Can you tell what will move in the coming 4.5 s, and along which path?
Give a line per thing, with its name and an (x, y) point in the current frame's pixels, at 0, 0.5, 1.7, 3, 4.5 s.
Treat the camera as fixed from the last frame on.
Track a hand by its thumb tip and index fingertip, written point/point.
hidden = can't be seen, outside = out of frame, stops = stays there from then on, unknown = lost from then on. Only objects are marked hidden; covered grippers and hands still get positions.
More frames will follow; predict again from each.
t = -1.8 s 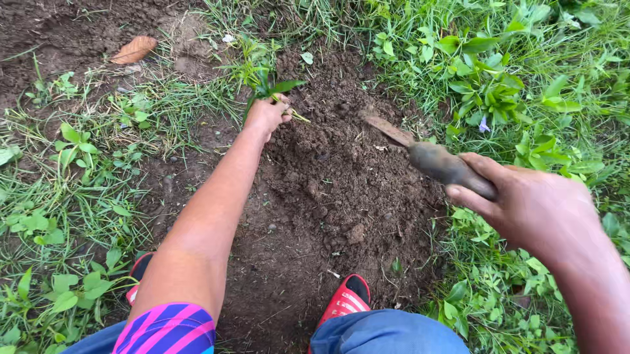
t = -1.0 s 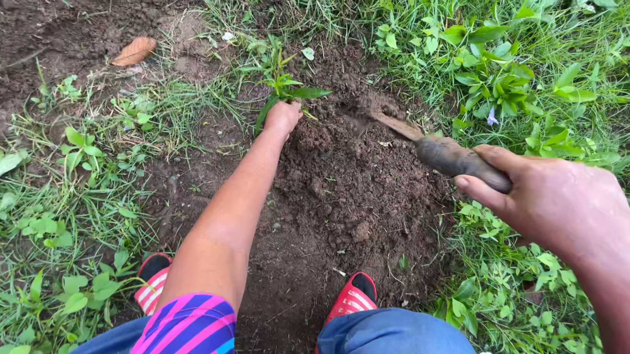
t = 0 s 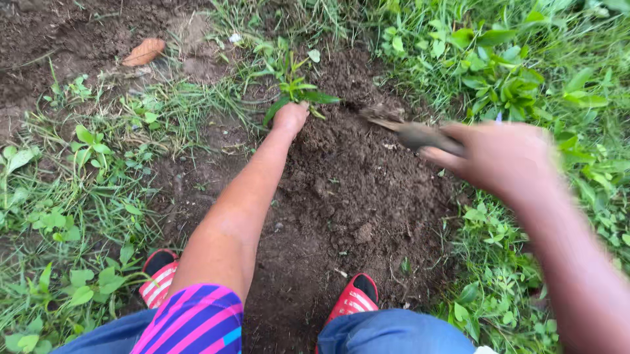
short digging knife with a wrapped handle: (409, 134) (367, 135) (425, 166) (437, 151) (382, 157)
plant cutting with narrow dark green leaves: (292, 88) (315, 85) (352, 103) (347, 107) (331, 100)
left hand: (305, 100)/(301, 110) (318, 98)/(314, 101) (334, 109)/(338, 107) (338, 111)/(322, 90) (342, 125)/(329, 102)
right hand: (410, 158)/(432, 135) (369, 159)/(386, 146) (443, 191)/(428, 196) (442, 177)/(433, 175) (381, 185)/(385, 177)

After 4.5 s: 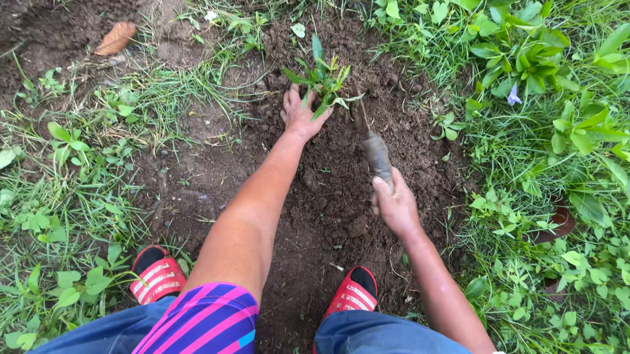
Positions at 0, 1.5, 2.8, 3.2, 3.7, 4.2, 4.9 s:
short digging knife with a wrapped handle: (374, 146) (391, 126) (408, 226) (450, 262) (393, 225) (467, 279) (484, 284)
left hand: (334, 111)/(319, 85) (318, 135)/(291, 93) (307, 167)/(288, 143) (288, 190)/(273, 167) (311, 209)/(303, 189) (299, 200)/(294, 188) (301, 203)/(298, 190)
right hand: (372, 178)/(378, 168) (377, 143)/(398, 112) (410, 266)/(431, 255) (447, 298)/(465, 284) (376, 266)/(401, 250) (464, 322)/(489, 292) (479, 343)/(509, 314)

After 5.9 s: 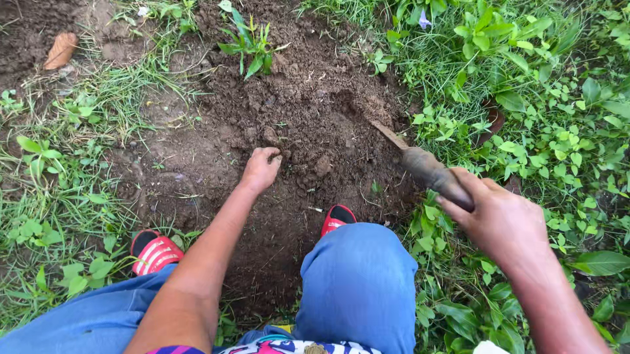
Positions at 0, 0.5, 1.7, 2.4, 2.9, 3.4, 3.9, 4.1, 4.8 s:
short digging knife with a wrapped handle: (415, 158) (372, 144) (396, 153) (366, 150) (138, 141) outside outside outside outside
left hand: (279, 159)/(276, 153) (281, 159)/(278, 153) (276, 162)/(274, 156) (253, 145)/(250, 140) outside outside outside outside outside
right hand: (429, 202)/(445, 172) (375, 174)/(389, 163) (401, 189)/(415, 162) (362, 178)/(372, 176) (205, 178)/(218, 151) outside outside outside (58, 308)/(43, 258)

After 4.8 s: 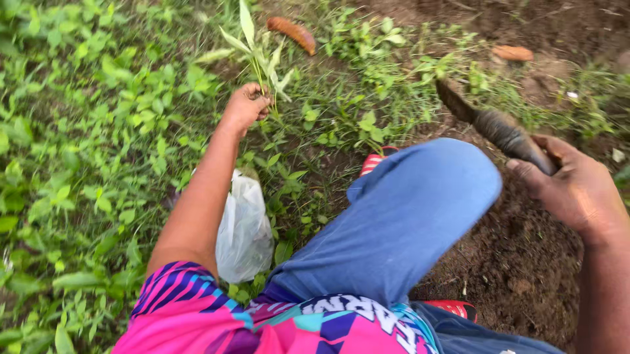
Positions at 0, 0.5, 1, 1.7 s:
short digging knife with a wrapped handle: (488, 122) outside (603, 327) (588, 319)
plant cutting with long pale green leaves: (258, 61) (579, 73) outside (628, 261)
left hand: (270, 98)/(269, 94) (587, 60)/(578, 68) outside (596, 269)/(604, 261)
right hand: (510, 166)/(530, 143) outside (587, 341)/(606, 343) (586, 326)/(587, 332)

